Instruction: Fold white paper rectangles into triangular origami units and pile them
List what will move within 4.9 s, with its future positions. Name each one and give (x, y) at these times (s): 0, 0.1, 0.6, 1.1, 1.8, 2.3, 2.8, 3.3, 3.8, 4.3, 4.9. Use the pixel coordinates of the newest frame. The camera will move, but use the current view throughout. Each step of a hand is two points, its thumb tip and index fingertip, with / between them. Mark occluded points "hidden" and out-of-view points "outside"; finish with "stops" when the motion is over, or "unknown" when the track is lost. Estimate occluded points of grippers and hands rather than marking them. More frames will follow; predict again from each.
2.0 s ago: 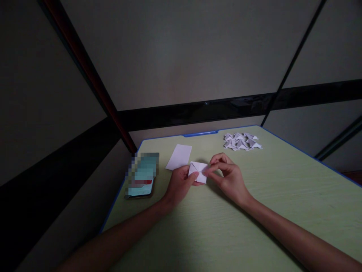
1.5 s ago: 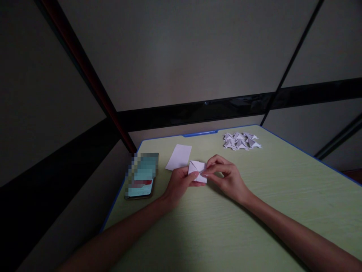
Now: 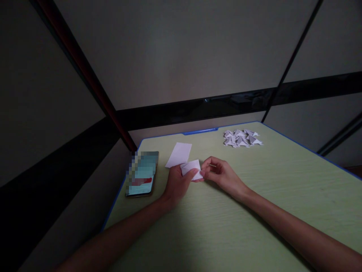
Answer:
partly folded white origami paper: (193, 170) (193, 170) (194, 170) (195, 172) (196, 172) (197, 173) (195, 171) (197, 175) (195, 171) (198, 177) (198, 174)
left hand: (200, 170)/(199, 172) (199, 170)/(199, 173) (201, 169)/(202, 172) (203, 171)/(203, 175) (202, 172)/(203, 176) (202, 172)/(204, 179) (200, 171)/(199, 176) (201, 174)/(201, 177) (199, 170)/(201, 169) (201, 175)/(199, 180) (202, 173)/(200, 180)
right hand: (200, 174)/(203, 172) (199, 175)/(201, 172) (203, 172)/(201, 171) (202, 176)/(205, 176) (201, 176)/(209, 180) (202, 173)/(211, 183) (201, 171)/(207, 181) (202, 173)/(211, 180) (204, 172)/(201, 168) (205, 176)/(204, 176) (203, 171)/(205, 170)

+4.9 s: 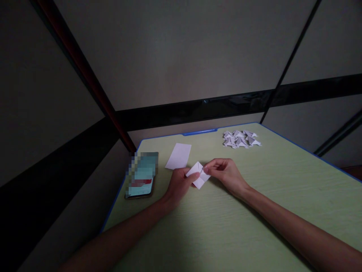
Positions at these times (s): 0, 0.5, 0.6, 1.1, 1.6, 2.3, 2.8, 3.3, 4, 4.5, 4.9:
left hand: (202, 174)/(200, 180) (201, 173)/(196, 181) (201, 172)/(195, 181) (200, 172)/(195, 181) (203, 173)/(195, 182) (202, 175)/(198, 182) (200, 176)/(199, 181) (201, 177)/(198, 183) (199, 172)/(199, 175) (201, 173)/(203, 172) (201, 173)/(203, 172)
right hand: (203, 171)/(204, 171) (204, 171)/(205, 170) (204, 171)/(205, 171) (204, 170)/(206, 171) (199, 175)/(205, 176) (202, 170)/(207, 178) (201, 168)/(207, 176) (201, 175)/(207, 178) (207, 168)/(208, 173) (203, 172)/(206, 164) (201, 174)/(203, 170)

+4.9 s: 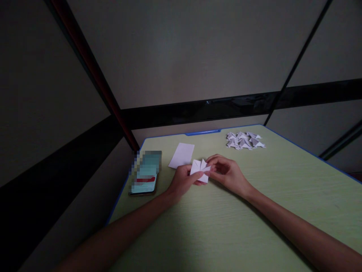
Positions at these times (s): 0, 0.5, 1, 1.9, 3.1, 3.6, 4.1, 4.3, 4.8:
partly folded white origami paper: (200, 171) (201, 171) (201, 175) (199, 171) (199, 177) (200, 176) (202, 177) (206, 179) (205, 169)
left hand: (205, 173)/(207, 172) (205, 173)/(208, 173) (205, 175)/(207, 177) (205, 169)/(206, 171) (206, 177)/(208, 181) (203, 177)/(206, 181) (203, 173)/(201, 178) (202, 176)/(201, 181) (202, 173)/(204, 175)
right hand: (205, 174)/(207, 170) (208, 174)/(208, 177) (209, 177)/(209, 180) (208, 169)/(211, 173) (206, 178)/(210, 183) (206, 175)/(211, 180) (204, 180)/(214, 180) (205, 170)/(209, 175) (206, 174)/(212, 161)

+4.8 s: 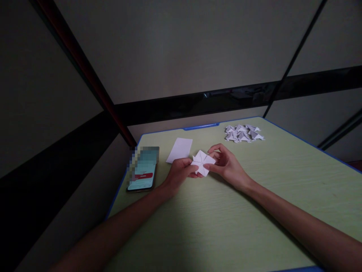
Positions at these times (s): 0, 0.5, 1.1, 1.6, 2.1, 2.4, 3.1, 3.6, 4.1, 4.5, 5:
partly folded white origami paper: (203, 163) (198, 167) (199, 171) (199, 171) (199, 171) (198, 171) (199, 173) (198, 172) (200, 172) (199, 173) (196, 165)
left hand: (200, 167)/(202, 169) (200, 166)/(197, 172) (202, 169)/(199, 176) (204, 171)/(200, 176) (204, 169)/(201, 177) (202, 169)/(198, 178) (203, 171)/(200, 178) (201, 170)/(198, 176) (202, 171)/(200, 177) (204, 169)/(201, 176) (200, 163)/(200, 172)
right hand: (204, 168)/(210, 154) (208, 166)/(205, 160) (204, 165)/(206, 168) (203, 164)/(203, 167) (204, 163)/(205, 165) (203, 164)/(205, 165) (201, 168)/(208, 172) (201, 166)/(207, 174) (202, 165)/(208, 172) (201, 167)/(209, 173) (203, 168)/(208, 163)

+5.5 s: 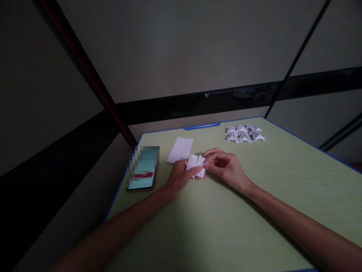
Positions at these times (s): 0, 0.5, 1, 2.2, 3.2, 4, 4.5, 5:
partly folded white origami paper: (196, 165) (198, 165) (197, 169) (196, 167) (196, 168) (200, 170) (202, 173) (201, 168)
left hand: (204, 168)/(205, 169) (202, 167)/(205, 167) (203, 169)/(204, 172) (204, 165)/(205, 165) (203, 167)/(204, 171) (205, 171)/(206, 173) (207, 174)/(207, 177) (205, 170)/(206, 172)
right hand: (204, 166)/(207, 166) (208, 167)/(207, 172) (210, 173)/(204, 176) (204, 166)/(209, 170) (202, 168)/(207, 171) (202, 170)/(210, 174) (202, 167)/(209, 174) (204, 166)/(211, 172)

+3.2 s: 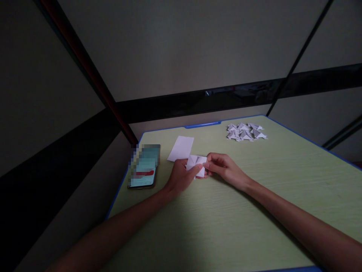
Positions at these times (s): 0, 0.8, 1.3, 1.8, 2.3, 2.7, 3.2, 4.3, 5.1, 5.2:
partly folded white origami paper: (197, 166) (201, 168) (203, 172) (202, 167) (202, 163) (206, 164) (204, 163) (207, 164) stops
left hand: (204, 166)/(205, 169) (206, 169)/(207, 171) (208, 172)/(208, 175) (206, 168)/(207, 170) (205, 167)/(206, 165) (193, 171)/(210, 170) (192, 172)/(209, 173) (197, 174)/(210, 175) (192, 174)/(213, 172) (192, 174)/(214, 171)
right hand: (202, 166)/(208, 169) (203, 168)/(210, 173) (203, 166)/(210, 172) (205, 164)/(212, 170) (208, 161)/(212, 165) (212, 172)/(208, 173) (209, 167)/(209, 171) (211, 166)/(212, 167) stops

